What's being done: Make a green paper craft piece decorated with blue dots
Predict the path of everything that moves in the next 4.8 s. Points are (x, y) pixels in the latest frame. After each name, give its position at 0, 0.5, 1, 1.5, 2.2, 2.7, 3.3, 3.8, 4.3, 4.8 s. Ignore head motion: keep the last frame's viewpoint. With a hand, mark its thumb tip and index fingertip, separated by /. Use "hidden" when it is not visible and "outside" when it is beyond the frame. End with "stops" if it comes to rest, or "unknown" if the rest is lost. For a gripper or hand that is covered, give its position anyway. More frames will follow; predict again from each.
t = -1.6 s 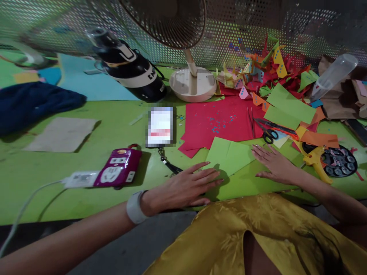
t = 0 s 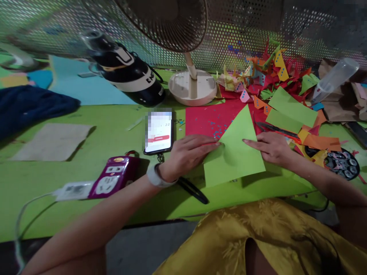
folded green paper sheet: (236, 153) (239, 153) (238, 149) (239, 143) (239, 144) stops
left hand: (211, 150)/(220, 147) (220, 179)/(229, 164) (223, 182)/(223, 166) (218, 154)/(217, 152) (221, 149)/(220, 148) (229, 168)/(236, 154) (234, 182)/(239, 155) (233, 182)/(239, 155) (232, 178)/(237, 154) (232, 178)/(237, 154)
right hand: (257, 144)/(241, 141) (258, 147)/(243, 143) (250, 159)/(247, 157) (246, 148)/(248, 145) (248, 145)/(249, 144) (248, 145)/(250, 145) (249, 145)/(250, 138) (251, 148)/(250, 138) (253, 147)/(250, 138) (246, 158)/(241, 153)

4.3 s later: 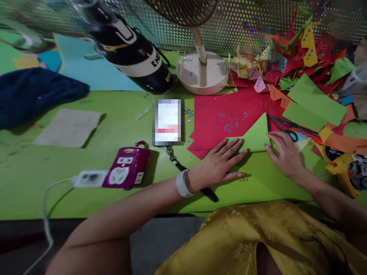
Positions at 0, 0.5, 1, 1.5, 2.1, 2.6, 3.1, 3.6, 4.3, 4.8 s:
left hand: (242, 176)/(249, 151) (242, 176)/(249, 151) (242, 176)/(248, 151) (243, 175)/(248, 149) (230, 155)/(240, 142) (235, 171)/(240, 140) (235, 177)/(241, 141) unknown
right hand: (267, 145)/(264, 135) (258, 157)/(253, 149) (258, 157)/(253, 149) (259, 156)/(254, 148) (261, 152)/(254, 147) (258, 154)/(254, 146) (256, 157)/(253, 147) (257, 158)/(252, 147) (243, 186)/(244, 158) (243, 185)/(244, 157)

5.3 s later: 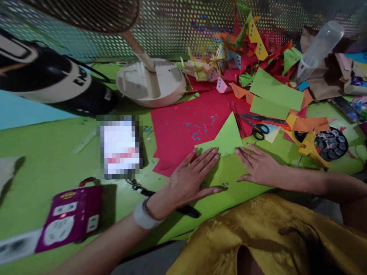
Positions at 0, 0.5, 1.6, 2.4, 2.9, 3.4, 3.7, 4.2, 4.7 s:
left hand: (221, 191)/(221, 155) (221, 191)/(222, 155) (221, 192)/(223, 154) (232, 155)/(216, 168) (216, 161)/(197, 174) (197, 148)/(192, 155) (227, 142)/(213, 122) (226, 139)/(219, 137) (239, 160)/(228, 136)
right hand: (236, 182)/(233, 152) (224, 159)/(235, 161) (237, 151)/(250, 150) (228, 156)/(244, 154) (229, 156)/(245, 154) (231, 155)/(245, 154) (234, 155)/(244, 156) (236, 155)/(244, 156) (232, 130)/(245, 138)

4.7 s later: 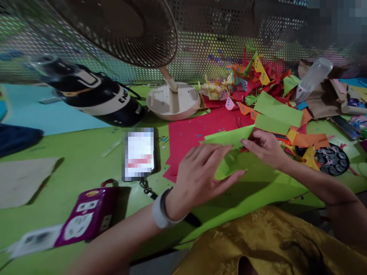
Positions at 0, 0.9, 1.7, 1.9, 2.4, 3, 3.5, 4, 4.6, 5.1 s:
folded green paper sheet: (231, 149) (237, 153) (237, 153) (236, 153) (236, 154) (236, 156) (236, 156) (236, 156) (236, 158) (237, 160)
left hand: (242, 168)/(233, 147) (231, 157)/(231, 148) (232, 155)/(220, 163) (233, 155)/(218, 162) (233, 155)/(226, 162) (232, 156)/(222, 162) (233, 157)/(222, 162) (233, 157)/(224, 162) (232, 158)/(222, 163) (233, 159)/(226, 163)
right hand: (237, 142)/(248, 150) (241, 128)/(251, 138) (244, 124)/(253, 133) (243, 124)/(253, 133) (243, 125)/(251, 131) (245, 126)/(252, 129) (245, 126)/(253, 129) (245, 125)/(253, 130) (246, 125)/(251, 128) (262, 111)/(261, 113)

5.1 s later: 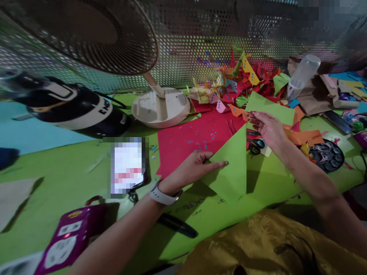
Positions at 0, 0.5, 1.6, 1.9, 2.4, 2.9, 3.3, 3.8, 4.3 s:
folded green paper sheet: (231, 164) (229, 155) (233, 159) (233, 162) (229, 154) (228, 154) (227, 152) (223, 148) (221, 146)
left hand: (226, 164)/(219, 169) (226, 156)/(224, 156) (229, 161)/(226, 162) (229, 163)/(225, 166) (226, 157)/(224, 157) (224, 156)/(222, 157) (222, 154)/(220, 155) (221, 151)/(219, 152) (218, 149)/(216, 149)
right hand: (252, 112)/(252, 114) (229, 135)/(236, 139) (235, 128)/(236, 131) (239, 125)/(238, 125) (233, 131)/(238, 136) (230, 139)/(239, 141) (230, 144)/(237, 140) (229, 143)/(235, 133) (230, 144)/(235, 132)

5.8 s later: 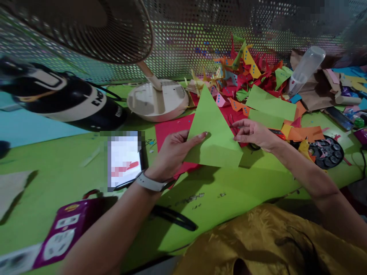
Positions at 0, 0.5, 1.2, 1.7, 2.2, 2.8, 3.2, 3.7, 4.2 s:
folded green paper sheet: (211, 134) (206, 132) (208, 130) (216, 133) (220, 137) (219, 137) (220, 138) (221, 140) (221, 141)
left hand: (209, 135)/(207, 135) (205, 132)/(203, 132) (205, 131)/(203, 131) (202, 130)/(201, 132) (209, 148)/(211, 130) (210, 147)/(211, 135) (209, 145)/(210, 136) (208, 146)/(208, 137) (207, 148)/(209, 138)
right hand: (232, 141)/(232, 129) (231, 143)/(231, 130) (232, 135)/(232, 128) (230, 141)/(230, 126) (233, 140)/(229, 117) (233, 140)/(229, 118) (234, 141)/(229, 120) stops

